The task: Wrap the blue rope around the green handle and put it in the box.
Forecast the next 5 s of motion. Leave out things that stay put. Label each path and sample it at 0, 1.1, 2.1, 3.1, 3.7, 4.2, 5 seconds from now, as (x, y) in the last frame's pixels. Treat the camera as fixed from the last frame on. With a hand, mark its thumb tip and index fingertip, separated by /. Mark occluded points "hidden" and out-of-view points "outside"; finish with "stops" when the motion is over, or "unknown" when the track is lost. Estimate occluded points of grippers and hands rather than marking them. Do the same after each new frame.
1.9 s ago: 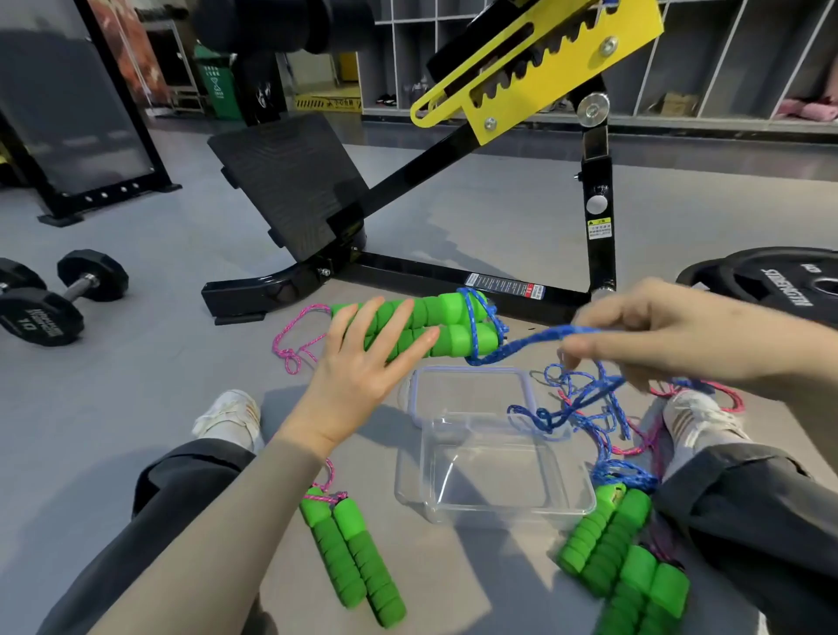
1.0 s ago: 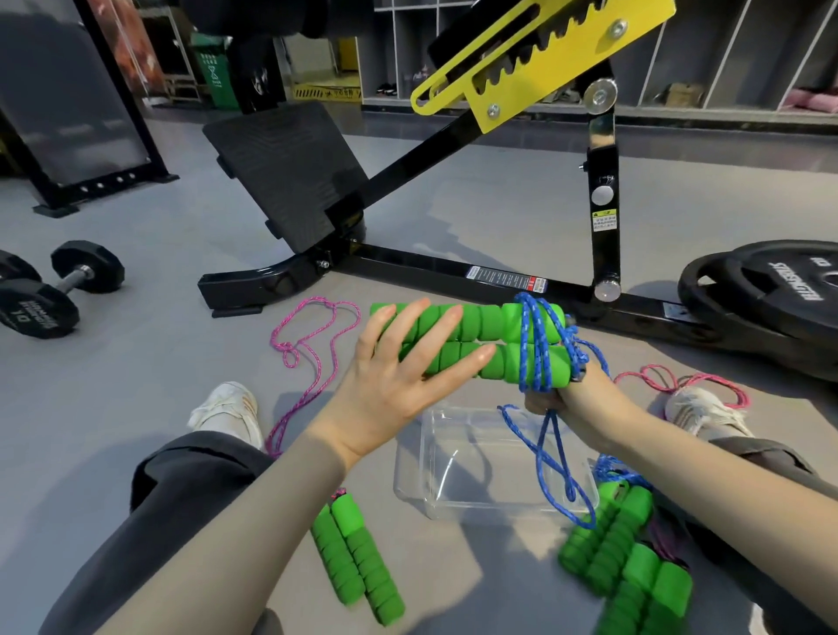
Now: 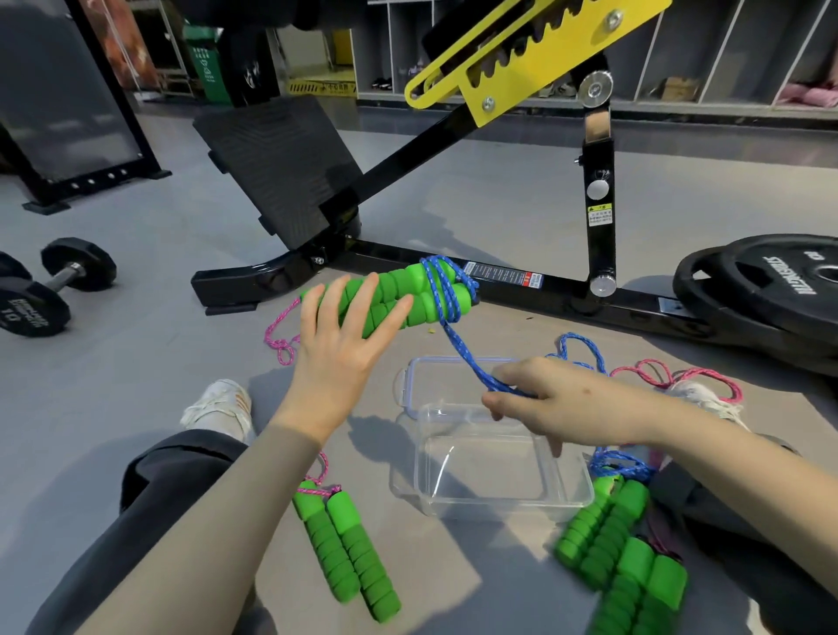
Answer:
blue jump rope with green handles: (395, 300) (493, 353) (490, 318) (486, 341) (527, 334) (459, 296) (522, 354)
left hand: (344, 310)/(392, 283) (452, 343)/(482, 325) (428, 308)/(471, 289) (434, 327)/(468, 314) (470, 319)/(505, 302) (397, 306)/(431, 271) (470, 337)/(506, 323)
right hand: (481, 391)/(506, 412) (578, 215)/(564, 260) (524, 363)/(505, 381) (594, 252)/(603, 286) (588, 275)/(572, 299) (529, 352)/(508, 377) (568, 333)/(600, 347)

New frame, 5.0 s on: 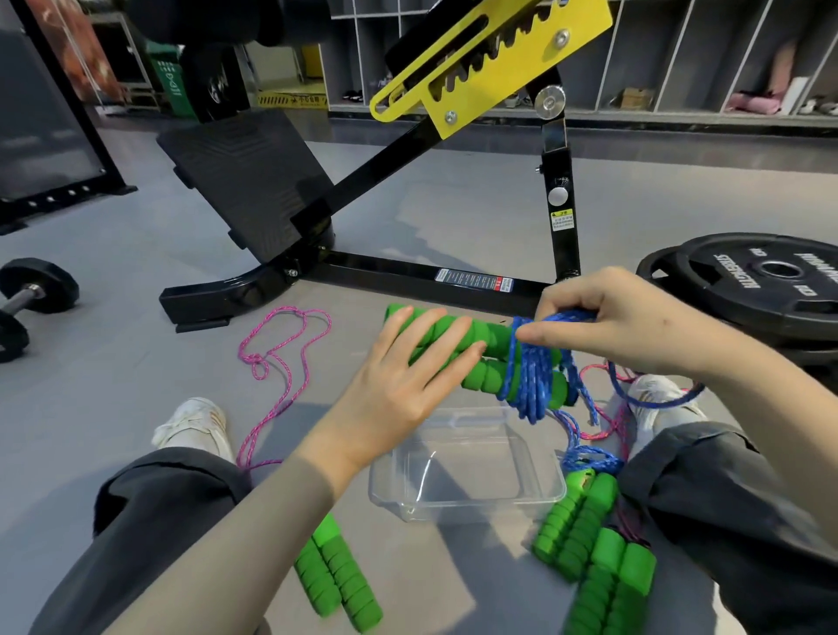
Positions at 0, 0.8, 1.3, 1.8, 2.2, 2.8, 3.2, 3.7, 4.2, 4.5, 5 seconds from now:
blue jump rope with green handles: (482, 356) (504, 330) (437, 302) (409, 300) (447, 320) stops
left hand: (434, 342)/(467, 327) (433, 329)/(468, 299) (386, 323)/(406, 280) (354, 323)/(380, 279) (399, 322)/(429, 297) (408, 320)/(437, 299) (412, 320)/(441, 299) (404, 322)/(434, 299) stops
right hand: (519, 334)/(552, 345) (499, 369)/(541, 387) (469, 368)/(474, 401) (476, 364)/(483, 376) (519, 283)/(529, 297) (515, 287)/(538, 298) (520, 288)/(532, 303) (513, 296)/(520, 311) (505, 306)/(513, 304) (509, 292)/(515, 297) (511, 303)/(511, 310)

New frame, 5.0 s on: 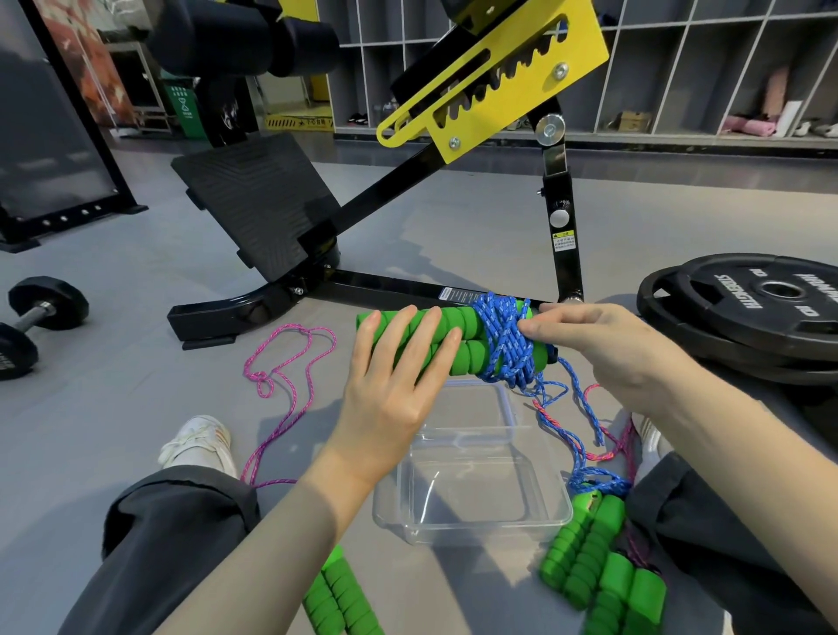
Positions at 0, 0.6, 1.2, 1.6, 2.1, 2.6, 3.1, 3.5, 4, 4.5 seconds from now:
blue jump rope with green handles: (458, 340) (458, 341) (446, 336) (449, 355) (475, 407) (469, 451) (468, 459) (471, 458) (475, 458) (480, 454)
left hand: (412, 342)/(440, 320) (412, 345)/(440, 322) (387, 354)/(421, 314) (400, 365)/(431, 336) (432, 410)/(457, 391) (426, 495)/(452, 460) (451, 477)/(465, 446) (445, 476)/(469, 445) (449, 475)/(473, 448) (472, 476)/(475, 450)
right hand: (515, 327)/(516, 333) (540, 326)/(550, 329) (529, 307)/(537, 317) (510, 333)/(518, 333) (518, 447)/(522, 405) (505, 494)/(508, 460) (513, 512)/(512, 473) (517, 502)/(518, 468) (510, 501)/(523, 476) (495, 474)/(513, 456)

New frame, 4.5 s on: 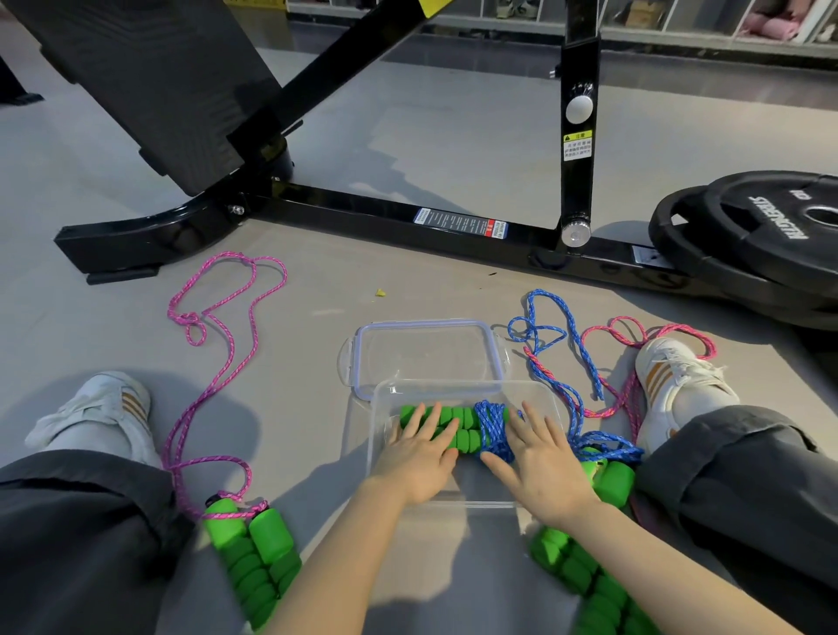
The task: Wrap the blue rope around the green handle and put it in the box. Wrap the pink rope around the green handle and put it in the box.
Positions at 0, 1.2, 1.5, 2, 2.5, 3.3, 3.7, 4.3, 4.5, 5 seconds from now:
blue jump rope with green handles: (466, 429) (414, 498) stops
pink jump rope with green handles: (258, 556) (258, 556) (258, 556) (258, 556) (258, 556) (258, 556) (258, 556) (258, 556) (258, 556) (277, 581)
clear plastic box: (467, 452) (467, 452) (467, 449) (454, 464) (443, 469) (436, 472) (415, 444) (435, 453) (445, 440) (445, 440)
left hand: (452, 443)/(456, 409) (468, 462)/(463, 425) (397, 451)/(387, 461) (283, 527)/(342, 443) (365, 550)/(359, 553) (357, 529)/(347, 445) (387, 488)/(346, 469) (429, 553)/(383, 452) (393, 537)/(355, 467) (333, 590)/(273, 516)
right hand: (483, 452)/(502, 416) (474, 430)/(483, 436) (451, 492)/(458, 485) (473, 514)/(487, 525) (547, 515)/(520, 501) (533, 445)/(487, 398) (501, 438)/(509, 394) (482, 471)/(510, 408) (437, 504)/(442, 449) (404, 513)/(406, 450)

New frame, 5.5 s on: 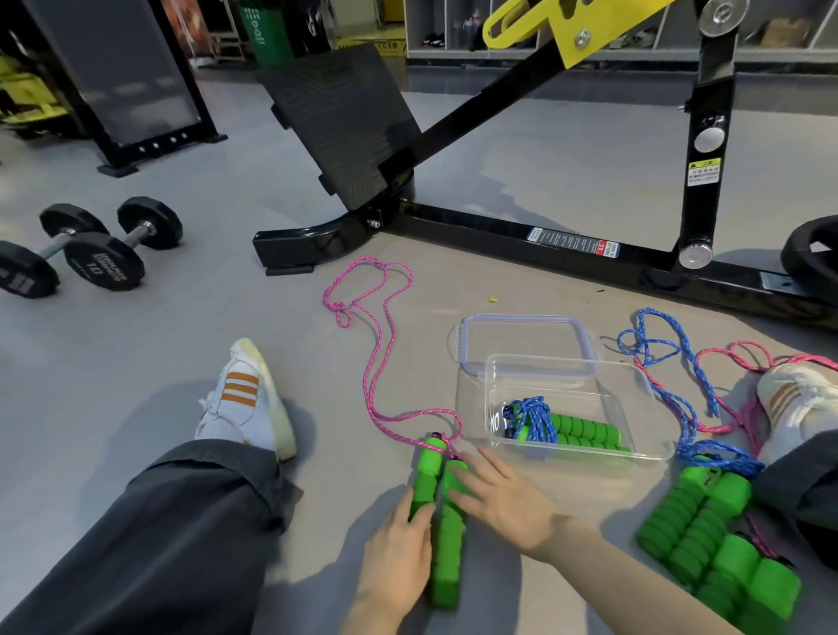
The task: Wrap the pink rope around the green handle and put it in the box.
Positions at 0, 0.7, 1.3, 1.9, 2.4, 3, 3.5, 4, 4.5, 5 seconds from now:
pink jump rope with green handles: (440, 513) (414, 498) (420, 496) (408, 466) (416, 431) (416, 409) (411, 387) (387, 358) (467, 267) (464, 232)
left hand: (434, 515)/(443, 486) (400, 535)/(405, 507) (399, 539)/(408, 475) (361, 508)/(418, 440) (368, 446)/(442, 410) (381, 408)/(436, 379) (359, 380)/(420, 357) (328, 378)/(396, 334) (381, 294)/(455, 251) (378, 278)/(446, 219)
right hand: (484, 506)/(476, 505) (458, 539)/(432, 460) (469, 543)/(450, 472) (451, 495)/(438, 432) (470, 461)/(448, 388) (500, 428)/(465, 353) (497, 439)/(501, 429) (705, 168)/(690, 195) outside outside

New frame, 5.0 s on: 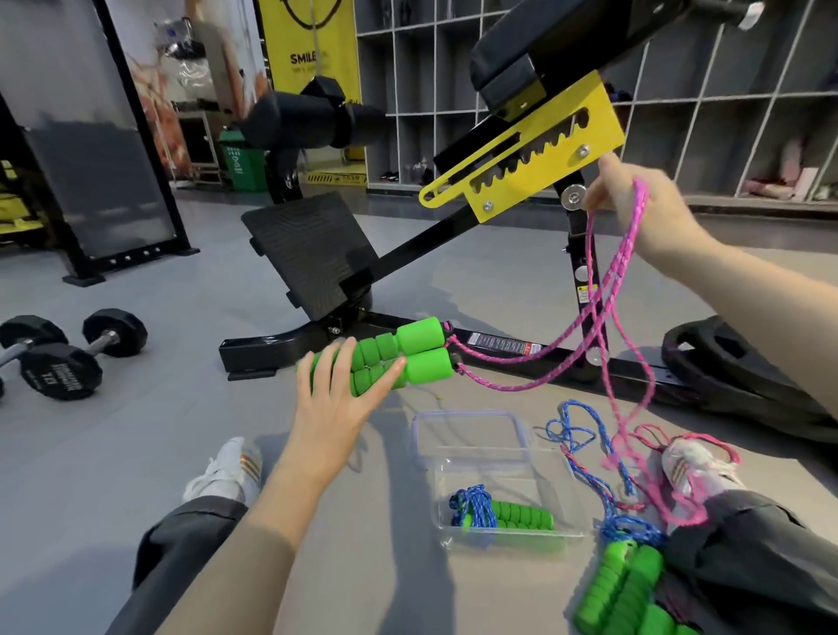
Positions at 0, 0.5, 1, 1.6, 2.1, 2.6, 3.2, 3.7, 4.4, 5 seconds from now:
pink jump rope with green handles: (389, 360) (388, 365) (393, 372) (386, 355) (404, 370) (430, 374) (433, 377) (459, 394) (496, 382) (446, 366)
left hand: (333, 387)/(385, 343) (328, 382)/(387, 348) (341, 378)/(395, 354) (340, 373)/(391, 343) (352, 374)/(405, 351) (380, 377)/(436, 356) (389, 388)/(417, 355) (414, 394)/(447, 368) (448, 378)/(478, 354) (405, 375)/(434, 345)
right hand: (604, 152)/(578, 208) (557, 432)/(526, 374) (514, 405)/(528, 426) (542, 38)/(570, 91) (588, 311)/(582, 299) (464, 426)/(459, 412) (482, 449)/(500, 461) (495, 360)/(518, 372) (496, 374)/(501, 382) (502, 419)/(497, 440)

